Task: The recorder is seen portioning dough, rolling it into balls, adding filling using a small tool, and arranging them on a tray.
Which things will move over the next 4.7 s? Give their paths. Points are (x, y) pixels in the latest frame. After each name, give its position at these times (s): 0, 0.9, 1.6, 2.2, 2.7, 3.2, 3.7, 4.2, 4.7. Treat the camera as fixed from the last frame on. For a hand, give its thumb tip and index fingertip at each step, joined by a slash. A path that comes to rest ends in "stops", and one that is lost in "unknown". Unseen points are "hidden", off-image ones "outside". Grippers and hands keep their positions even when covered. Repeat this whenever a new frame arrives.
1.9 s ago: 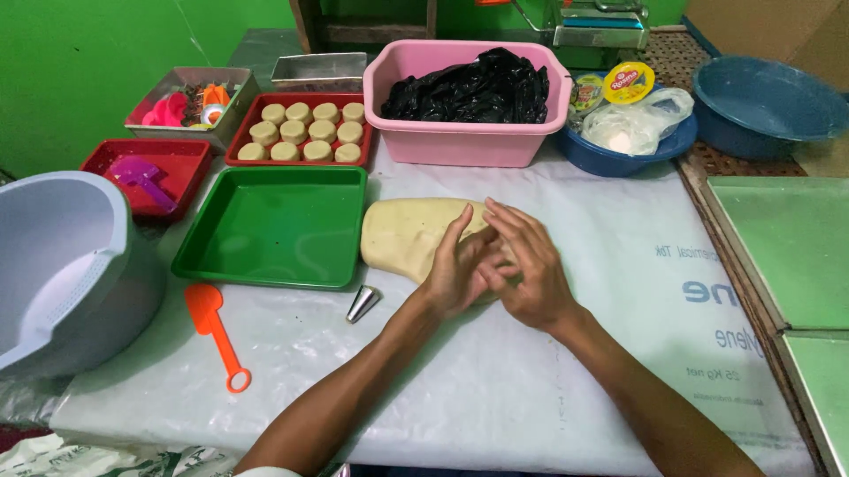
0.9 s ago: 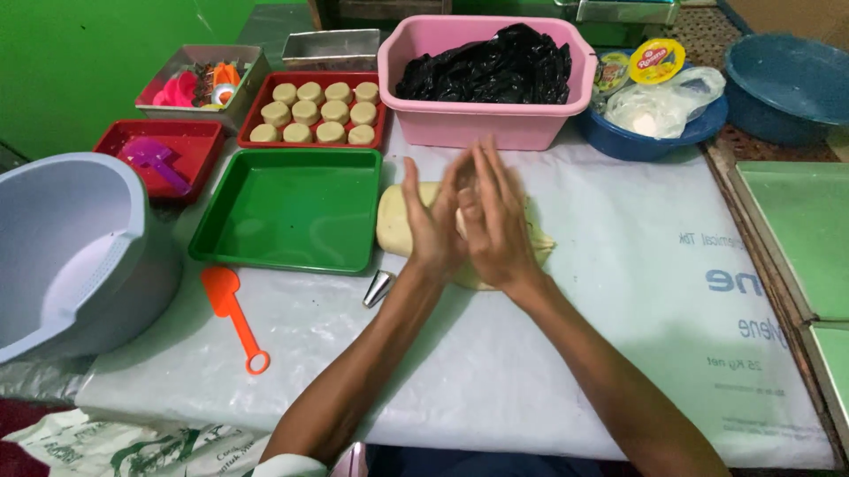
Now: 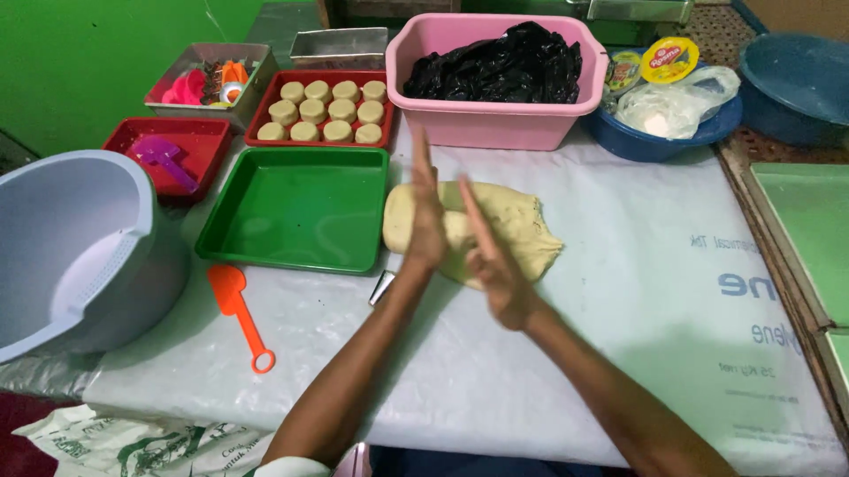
small round dough piece: hidden (537, 237) (533, 243) (540, 239) (495, 228) (488, 211) (501, 217) (505, 229) (499, 220)
left hand: (412, 170)/(415, 124) (561, 282)/(510, 182) (560, 298)/(522, 176) (570, 288)/(517, 172) (466, 190)/(498, 188) (503, 181)/(492, 215) (515, 224)/(486, 169) (517, 227)/(487, 167) (509, 226)/(475, 163)
right hand: (475, 257)/(462, 176) (593, 160)/(538, 122) (598, 187)/(559, 130) (616, 182)/(585, 118) (523, 245)/(505, 158) (475, 241)/(487, 194) (492, 243)/(493, 176) (480, 249)/(476, 198) (479, 249)/(476, 197)

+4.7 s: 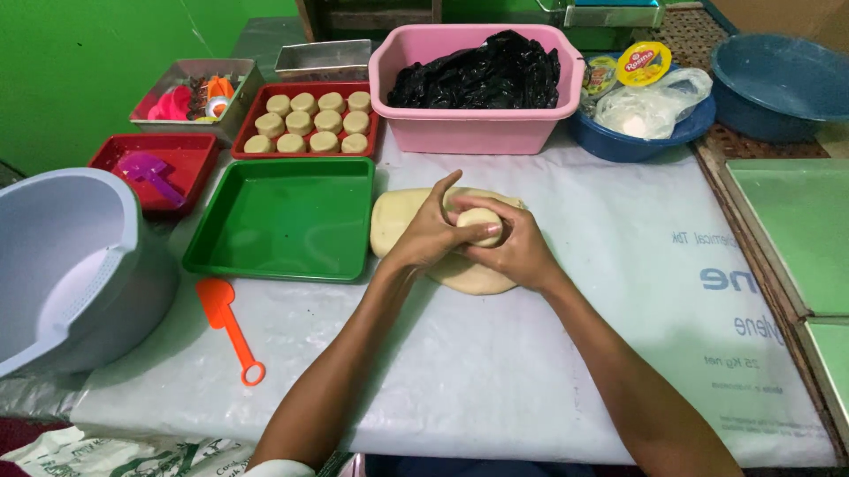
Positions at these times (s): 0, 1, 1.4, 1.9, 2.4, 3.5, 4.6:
small round dough piece: (479, 225) (495, 224) (482, 221) (472, 219) (462, 220) (460, 214) (491, 229)
left hand: (489, 231)/(455, 171) (488, 209)/(478, 186) (482, 209)/(465, 178) (504, 239)/(494, 209) (497, 242)/(492, 223) (464, 191)/(472, 187) (500, 230)/(469, 176)
right hand: (460, 253)/(454, 204) (466, 240)/(474, 217) (464, 242)/(460, 194) (469, 235)/(465, 206) (464, 238)/(451, 205) (456, 242)/(475, 177) (464, 241)/(471, 188)

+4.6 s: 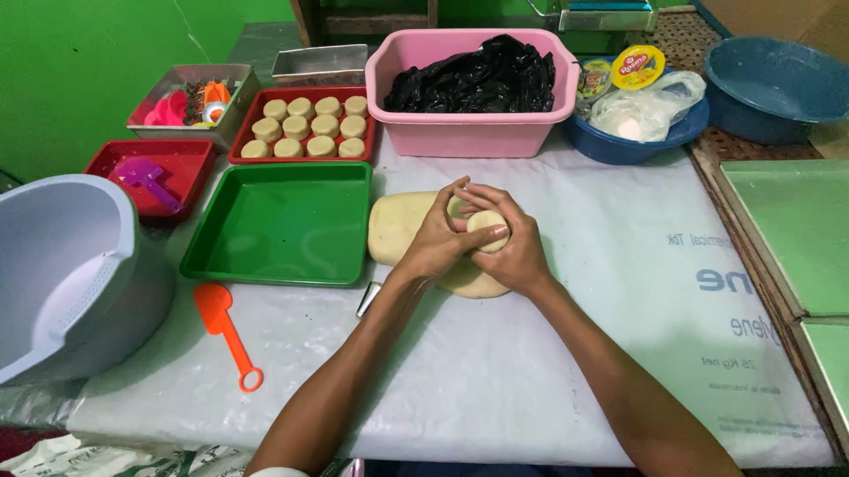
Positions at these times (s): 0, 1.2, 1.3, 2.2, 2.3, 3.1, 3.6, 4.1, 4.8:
small round dough piece: (487, 229) (488, 229) (486, 230) (467, 213) (463, 216) (461, 218) (467, 217) (485, 226) (486, 229)
left hand: (496, 230)/(465, 177) (483, 208)/(459, 184) (487, 216)/(460, 180) (502, 230)/(480, 188) (500, 230)/(484, 194) (498, 238)/(486, 207) (482, 209)/(456, 185) (498, 241)/(465, 182) (494, 227)/(460, 185)
right hand: (460, 242)/(466, 189) (462, 241)/(458, 206) (460, 244)/(453, 204) (478, 231)/(472, 185) (473, 233)/(459, 201) (468, 243)/(459, 191) (458, 241)/(474, 212) (478, 245)/(463, 209) (464, 242)/(462, 216)

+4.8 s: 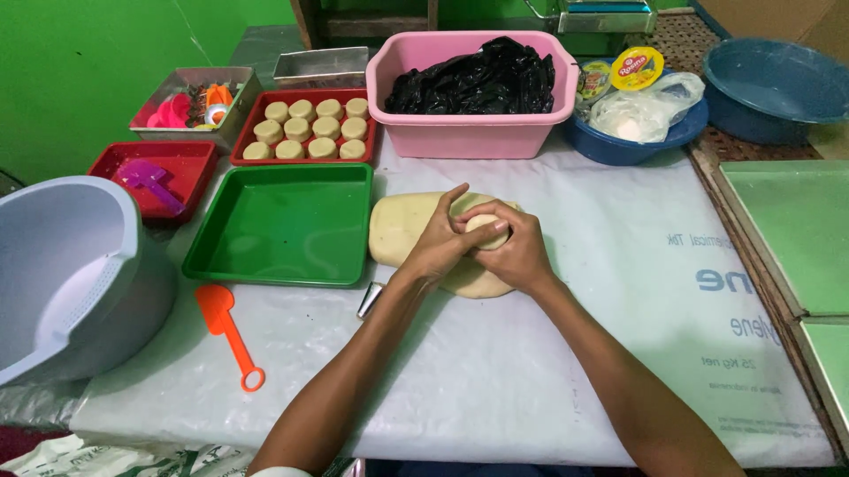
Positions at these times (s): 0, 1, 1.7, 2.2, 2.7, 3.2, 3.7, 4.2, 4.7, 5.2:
small round dough piece: (487, 231) (471, 210) (470, 217) (485, 237) (487, 231) (485, 231) (494, 228) (487, 227) (493, 213) (326, 148)
left hand: (495, 228)/(461, 188) (446, 183)/(445, 202) (480, 216)/(451, 189) (488, 222)/(453, 189) (491, 234)/(459, 183) (492, 244)/(466, 181) (492, 227)/(468, 188) (485, 222)/(457, 186) (450, 189)/(445, 185) (465, 232)/(465, 217)
right hand: (464, 244)/(462, 218) (475, 220)/(472, 201) (468, 238)/(472, 200) (460, 251)/(459, 220) (460, 249)/(463, 218) (468, 250)/(463, 221) (471, 234)/(476, 203) (463, 248)/(463, 206) (478, 232)/(491, 188) (334, 180)/(317, 140)

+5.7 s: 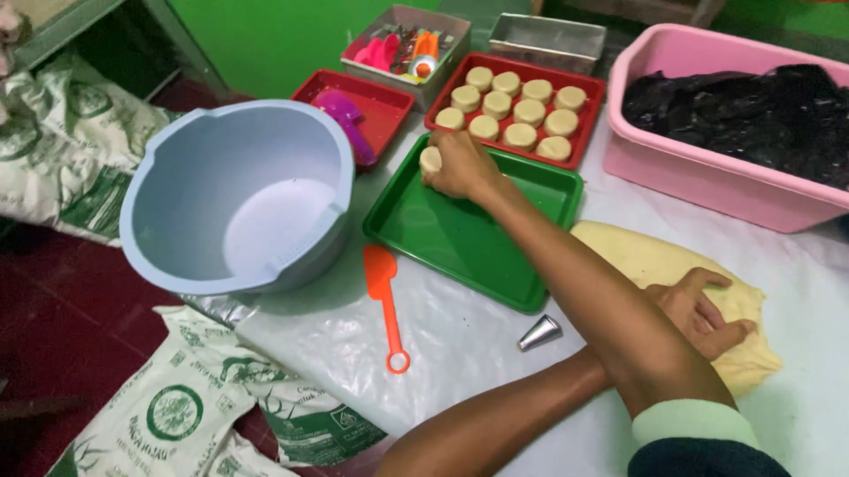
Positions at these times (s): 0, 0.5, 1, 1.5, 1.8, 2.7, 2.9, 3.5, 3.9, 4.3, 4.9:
left hand: (645, 286)/(643, 262) (658, 291)/(657, 250) (731, 325)/(720, 288) (734, 325)/(731, 290) (751, 328)/(754, 313) (728, 424)/(765, 293) (742, 415)/(771, 293) (747, 391)/(780, 309) (748, 393)/(779, 308) (765, 379)/(770, 324) (754, 370)/(765, 326)
right hand: (429, 180)/(431, 152) (490, 174)/(494, 171) (544, 306)/(536, 278) (568, 301)/(553, 269) (769, 278)/(764, 269) (738, 394)/(777, 323) (744, 380)/(762, 333) (794, 369)/(787, 371) (773, 391)/(767, 340) (768, 372)/(771, 367) (776, 362)/(772, 331)

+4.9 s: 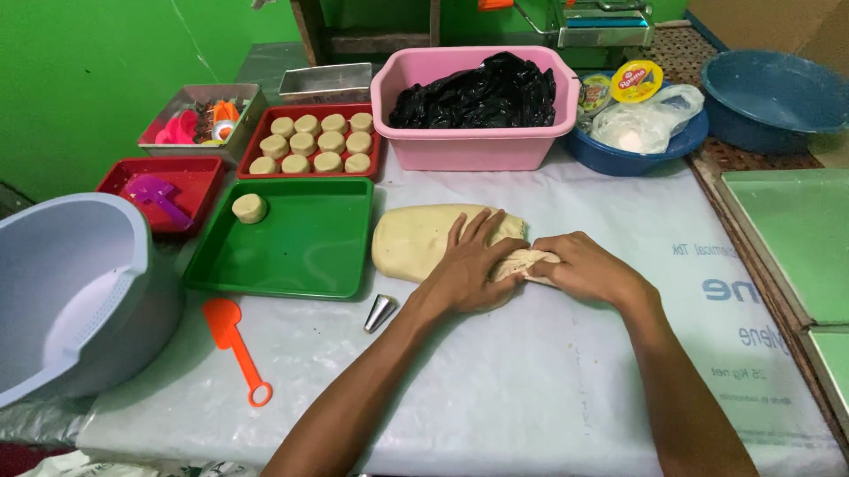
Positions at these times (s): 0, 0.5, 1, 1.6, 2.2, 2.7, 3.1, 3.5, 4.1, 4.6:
rough lump of dough: (533, 265) (527, 266) (530, 268) (529, 222) (452, 219) (451, 223) (459, 239) (465, 240) (463, 241) (471, 241)
left hand: (524, 282)/(525, 248) (525, 295)/(523, 242) (525, 288)/(526, 247) (506, 258)/(496, 205) (479, 208)/(478, 207) (481, 205)/(469, 237) (473, 209)/(479, 244) (487, 234)/(494, 235) (487, 219)/(495, 229) (505, 233)/(504, 232)
right hand: (536, 270)/(537, 250) (510, 270)/(515, 269) (518, 272)/(530, 280) (536, 233)/(522, 217) (499, 247)/(496, 235) (523, 239)/(531, 247) (505, 265)/(533, 276) (509, 268)/(533, 273) (521, 254)/(545, 262) (494, 253)/(502, 258)

